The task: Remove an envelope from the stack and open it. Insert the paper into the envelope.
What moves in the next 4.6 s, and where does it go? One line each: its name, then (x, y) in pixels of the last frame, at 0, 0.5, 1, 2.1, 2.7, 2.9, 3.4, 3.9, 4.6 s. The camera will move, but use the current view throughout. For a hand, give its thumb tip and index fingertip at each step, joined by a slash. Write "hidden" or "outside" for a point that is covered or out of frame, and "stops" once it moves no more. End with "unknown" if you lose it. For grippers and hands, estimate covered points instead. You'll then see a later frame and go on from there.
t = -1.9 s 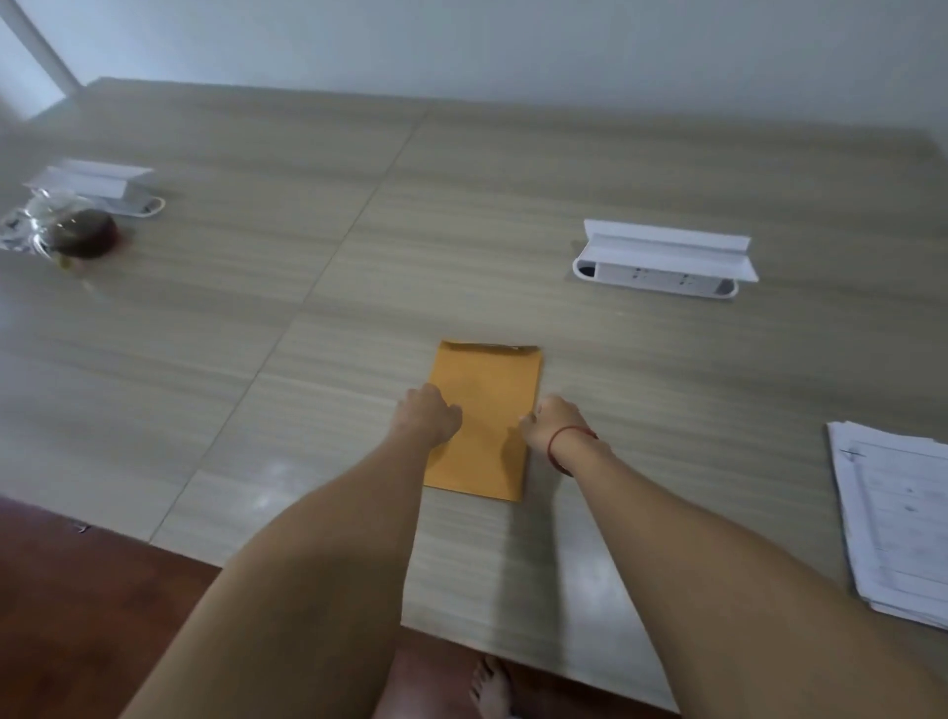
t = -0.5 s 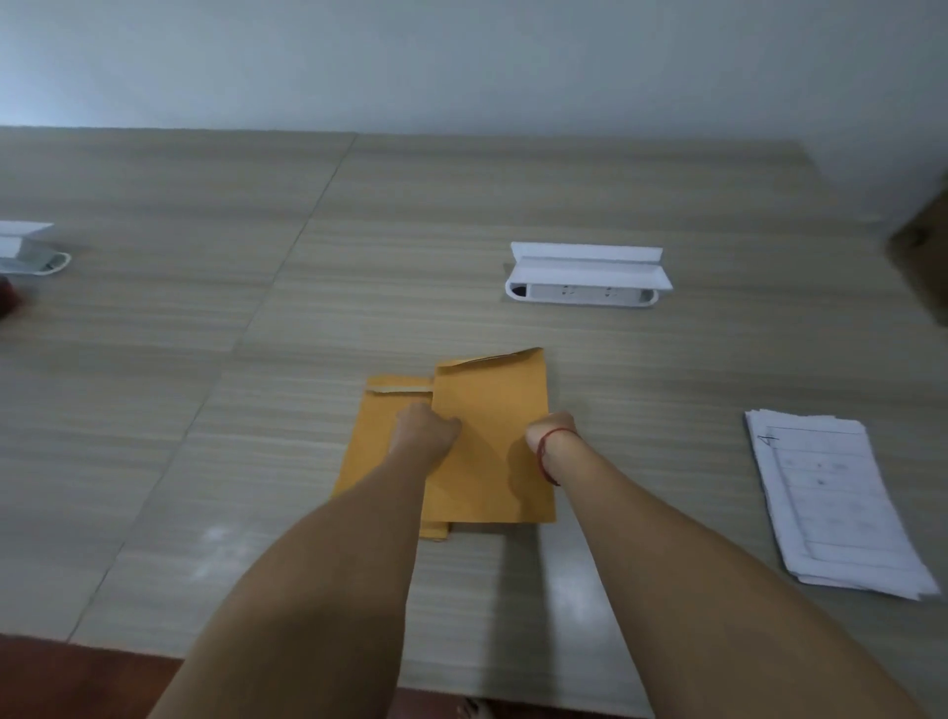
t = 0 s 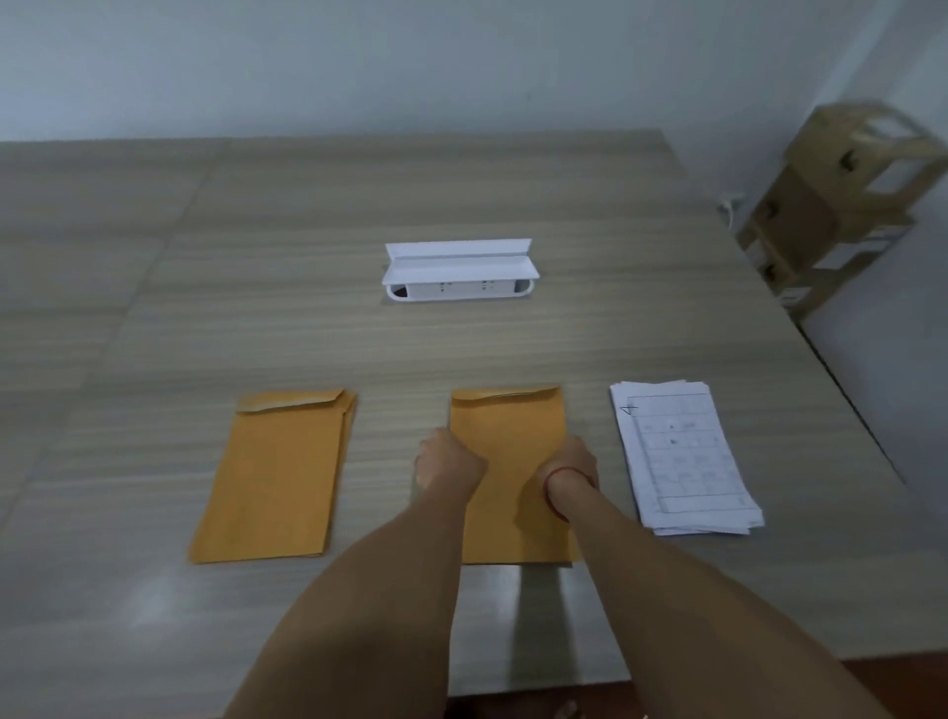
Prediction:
yellow-brown envelope: (510, 473) (529, 491) (532, 482) (515, 452) stops
sheets with printed table marked 4: (681, 455) (681, 455) (681, 455) (681, 455) (665, 456) (668, 460) (662, 466) (662, 466) (650, 458)
left hand: (481, 462)/(459, 454) (490, 480)/(463, 467) (510, 440)/(480, 394) (505, 391)/(483, 364) (652, 438)/(628, 446) (669, 454)/(627, 431) (664, 471)/(624, 442) (645, 463)/(628, 451) (645, 470)/(621, 447)
right hand: (557, 465)/(551, 461) (565, 487)/(575, 466) (551, 442)/(552, 389) (542, 399)/(537, 368) (700, 456)/(707, 458) (709, 461)/(726, 457) (708, 470)/(729, 465) (693, 473)/(716, 475) (722, 456)/(718, 451)

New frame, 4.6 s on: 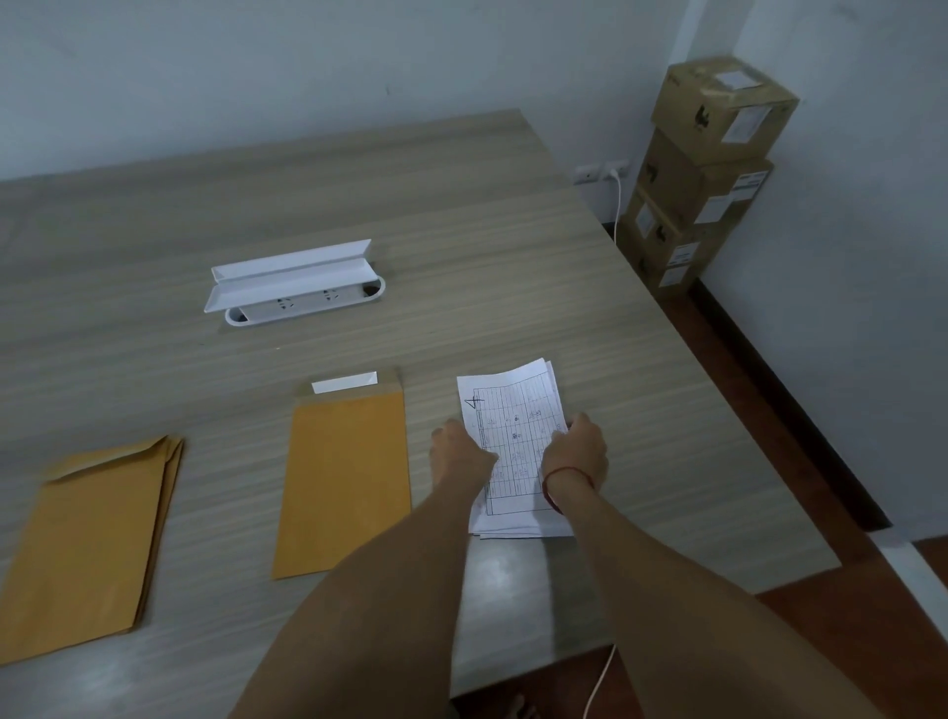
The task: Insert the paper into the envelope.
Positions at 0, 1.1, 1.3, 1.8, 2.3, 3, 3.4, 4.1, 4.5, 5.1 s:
sheets with printed table marked 4: (514, 445) (522, 450) (524, 445) (528, 440) (524, 419) (552, 422) (540, 411) (474, 394) (403, 402) (360, 382)
left hand: (497, 460)/(475, 440) (491, 460)/(487, 446) (489, 454)/(472, 430) (491, 437)/(481, 432) (471, 401)/(476, 419) (468, 412)/(467, 412) (496, 384)/(479, 391) (434, 375)/(422, 361) (361, 388)/(339, 367) (313, 375)/(299, 356)
right hand: (564, 433)/(563, 427) (541, 442)/(561, 434) (544, 439)/(569, 425) (551, 436)/(568, 433) (563, 414)/(565, 411) (588, 426)/(591, 419) (568, 416)/(574, 402) (507, 382)/(506, 387) (407, 391)/(434, 384) (368, 382)/(384, 372)

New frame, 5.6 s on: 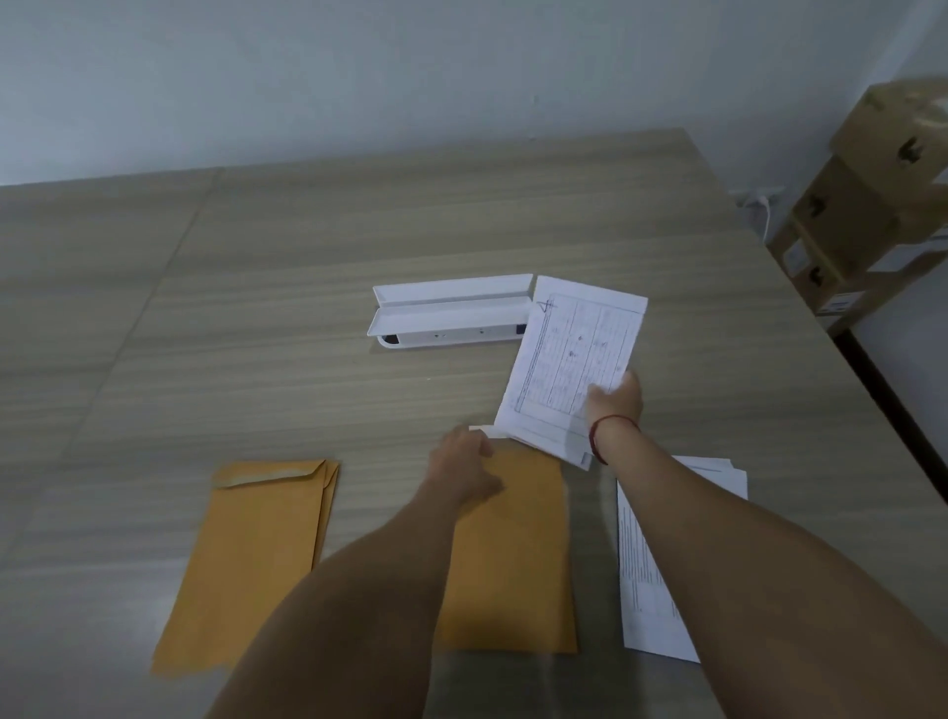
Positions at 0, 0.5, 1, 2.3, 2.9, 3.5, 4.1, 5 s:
yellow-brown envelope: (508, 543) (511, 542) (510, 542) (502, 517) (503, 500) (496, 516) stops
sheets with printed table marked 4: (570, 369) (547, 361) (533, 364) (519, 360) (491, 380) (501, 390) (490, 394) (494, 408)
left hand: (501, 484)/(491, 456) (510, 495)/(496, 451) (511, 495)/(499, 454) (502, 432)/(498, 434) (490, 416)/(490, 419) (491, 430)/(489, 431) (489, 418)/(486, 419) (486, 420)/(484, 417)
right hand: (604, 393)/(607, 377) (571, 383)/(577, 368) (556, 385)/(562, 372) (543, 380)/(545, 367) (527, 380)/(526, 378) (537, 373)/(533, 370) (526, 389)/(525, 385) (521, 404)/(511, 406)

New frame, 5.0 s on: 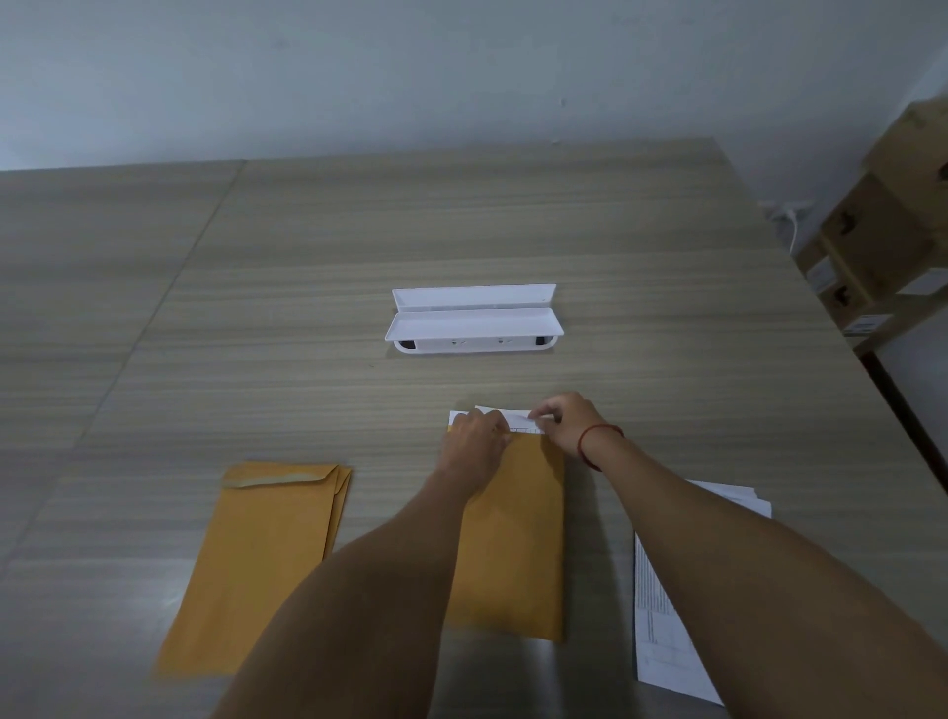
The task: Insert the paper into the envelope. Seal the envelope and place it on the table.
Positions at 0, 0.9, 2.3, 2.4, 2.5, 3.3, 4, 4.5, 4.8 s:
yellow-brown envelope: (508, 529) (510, 537) (512, 554) stops
white adhesive backing strip: hidden (513, 424) (502, 439) (502, 439) (502, 441) (496, 443) (574, 384) stops
left hand: (502, 433)/(500, 430) (505, 438)/(504, 439) (494, 460)/(474, 430) (488, 465)/(463, 428) (485, 466)/(461, 425) (488, 464)/(461, 424) (490, 464)/(465, 428) (492, 480)/(482, 441) (485, 520)/(500, 473)
right hand: (539, 418)/(528, 419) (540, 437)/(527, 440) (532, 460)/(528, 460) (536, 455)/(530, 453) (534, 452)/(535, 443) (521, 439)/(529, 442) (561, 422)/(576, 417) (543, 454)/(516, 446) (540, 509)/(505, 474)

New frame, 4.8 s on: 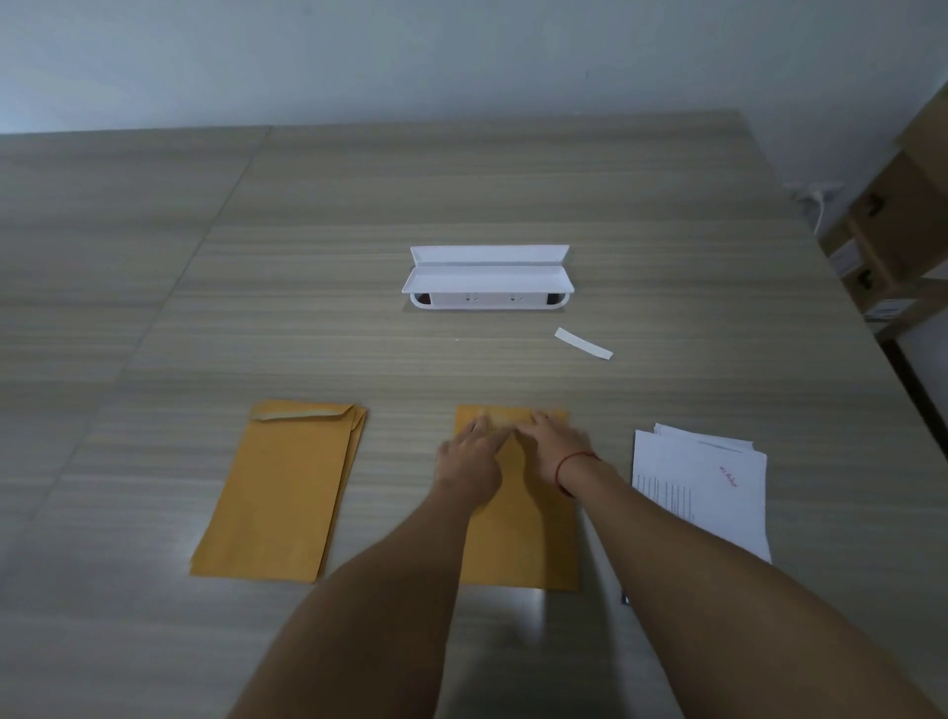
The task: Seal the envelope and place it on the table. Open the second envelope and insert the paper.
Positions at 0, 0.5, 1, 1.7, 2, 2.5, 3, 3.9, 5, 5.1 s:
yellow-brown envelope: (514, 495) (511, 497) (508, 496) (496, 409) (494, 381) stops
yellow-brown envelope: (279, 488) (279, 488) (279, 488) (279, 488) (279, 488) (279, 488) (286, 489) (334, 499) (509, 557) (506, 561)
left hand: (491, 459)/(507, 418) (490, 458)/(490, 421) (486, 460)/(475, 420) (484, 397)/(465, 364) (481, 371)/(464, 339) (409, 417)/(383, 393) (273, 495)/(245, 483) (298, 481)/(270, 471) (494, 516)/(479, 486) (496, 510)/(479, 464)
right hand: (544, 452)/(511, 420) (518, 459)/(509, 416) (527, 483)/(541, 427) (498, 410)/(520, 359) (496, 382)/(517, 336) (445, 420)/(463, 377) (322, 485)/(345, 482) (392, 502)/(381, 489) (547, 513)/(535, 499) (548, 506)/(530, 471)

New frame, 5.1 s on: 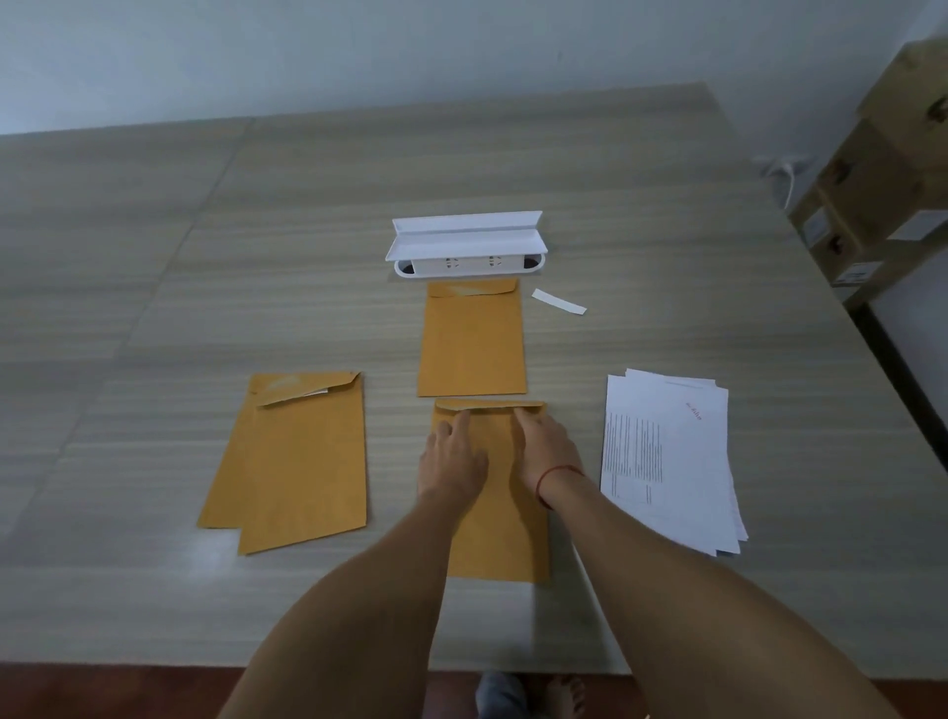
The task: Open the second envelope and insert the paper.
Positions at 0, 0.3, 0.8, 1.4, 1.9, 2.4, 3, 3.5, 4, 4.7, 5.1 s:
yellow-brown envelope: (492, 489) (495, 478) (498, 480) (504, 472) stops
printed sheets with red stamp: (668, 460) (668, 460) (668, 460) (668, 460) (655, 456) (654, 460) (655, 465) (653, 462) (649, 451) (660, 464) (660, 468)
left hand: (481, 448)/(465, 408) (492, 423)/(473, 369) (495, 419)/(463, 377) (524, 405)/(512, 403) (650, 449)/(610, 432) (653, 465)/(612, 433) (654, 467)/(625, 446) (631, 453)/(621, 435) (640, 439)/(614, 417) (648, 421)/(633, 433) (649, 431)/(631, 428)
right hand: (529, 441)/(513, 412) (530, 426)/(519, 376) (522, 415)/(529, 380) (561, 411)/(563, 393) (699, 457)/(727, 449) (699, 460)/(726, 457) (695, 472)/(739, 467) (690, 471)/(702, 461) (689, 454)/(701, 445) (695, 451)/(714, 460) (699, 456)/(721, 459)

